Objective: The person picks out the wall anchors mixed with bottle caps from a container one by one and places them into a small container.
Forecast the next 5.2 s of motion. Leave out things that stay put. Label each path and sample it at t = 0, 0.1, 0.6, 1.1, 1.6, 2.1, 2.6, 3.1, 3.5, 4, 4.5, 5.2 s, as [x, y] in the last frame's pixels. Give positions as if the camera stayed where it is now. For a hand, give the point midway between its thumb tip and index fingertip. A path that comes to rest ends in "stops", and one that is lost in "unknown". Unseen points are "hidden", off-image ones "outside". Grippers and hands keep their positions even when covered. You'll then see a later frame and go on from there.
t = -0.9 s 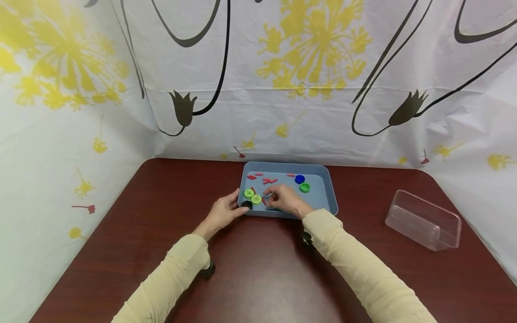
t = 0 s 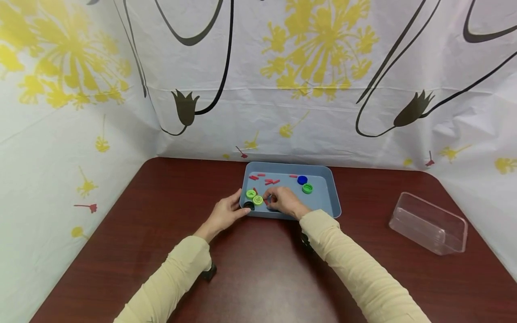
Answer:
red wall anchor: [266, 201] [266, 201] [277, 187] [315, 177] [380, 182] [409, 199] [406, 207] [410, 215] [415, 221] [420, 230] stops
right hand: [270, 204] [270, 204] [281, 193] [318, 178] [383, 182] [415, 200] [409, 206] [408, 207] [402, 189] [343, 176] [289, 176] [266, 189]

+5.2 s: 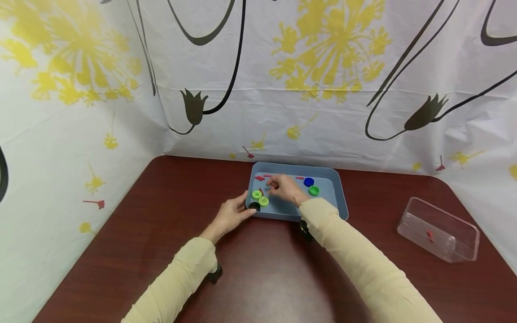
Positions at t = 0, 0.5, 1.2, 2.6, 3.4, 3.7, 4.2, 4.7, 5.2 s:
red wall anchor: [262, 191] [262, 191] [261, 190] [271, 185] [307, 184] [331, 182] [393, 190] [422, 202] [424, 211]
right hand: [272, 190] [268, 190] [265, 193] [274, 187] [309, 186] [333, 184] [394, 191] [424, 204] [426, 212]

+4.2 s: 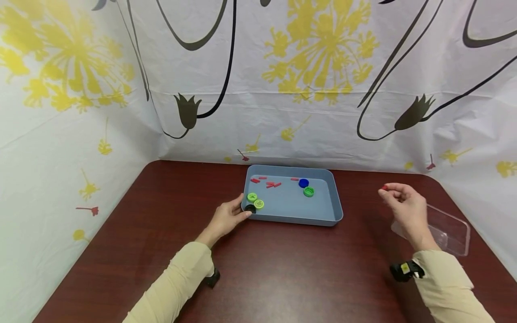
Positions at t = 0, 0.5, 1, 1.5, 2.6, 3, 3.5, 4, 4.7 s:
red wall anchor: [385, 188] [413, 199] [416, 208] [411, 215] [403, 229] stops
right hand: [386, 190] [415, 202] [417, 210] [415, 216] [361, 180] [322, 171] [303, 170] [299, 177] [298, 180]

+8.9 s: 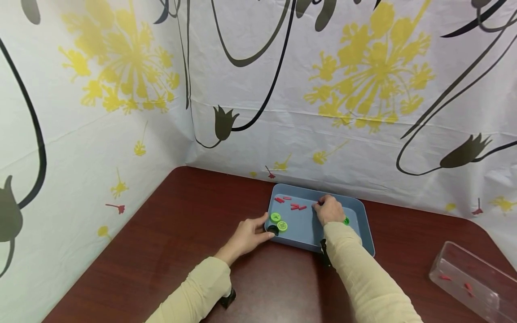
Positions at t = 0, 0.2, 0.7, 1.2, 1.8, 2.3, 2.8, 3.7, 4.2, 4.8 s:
red wall anchor: hidden hidden hidden hidden [325, 197] [342, 192] [372, 195] [463, 234] [479, 254] [472, 264]
right hand: [322, 204] [322, 204] [323, 205] [323, 205] [328, 198] [345, 192] [374, 194] [466, 234] [476, 255] [479, 265]

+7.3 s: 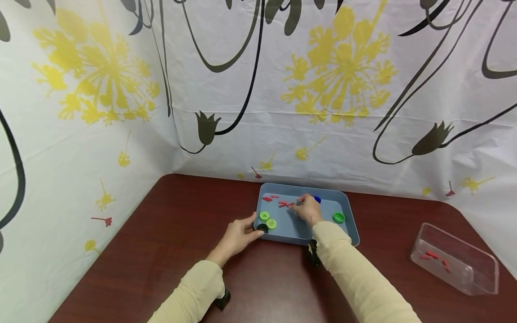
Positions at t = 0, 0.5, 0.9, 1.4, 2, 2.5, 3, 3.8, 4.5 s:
red wall anchor: [291, 205] [291, 205] [290, 205] [290, 204] [291, 203] [293, 204] [294, 203] [303, 199] [312, 198]
right hand: [299, 205] [296, 206] [294, 205] [293, 206] [295, 205] [296, 206] [296, 206] [303, 201] [310, 197]

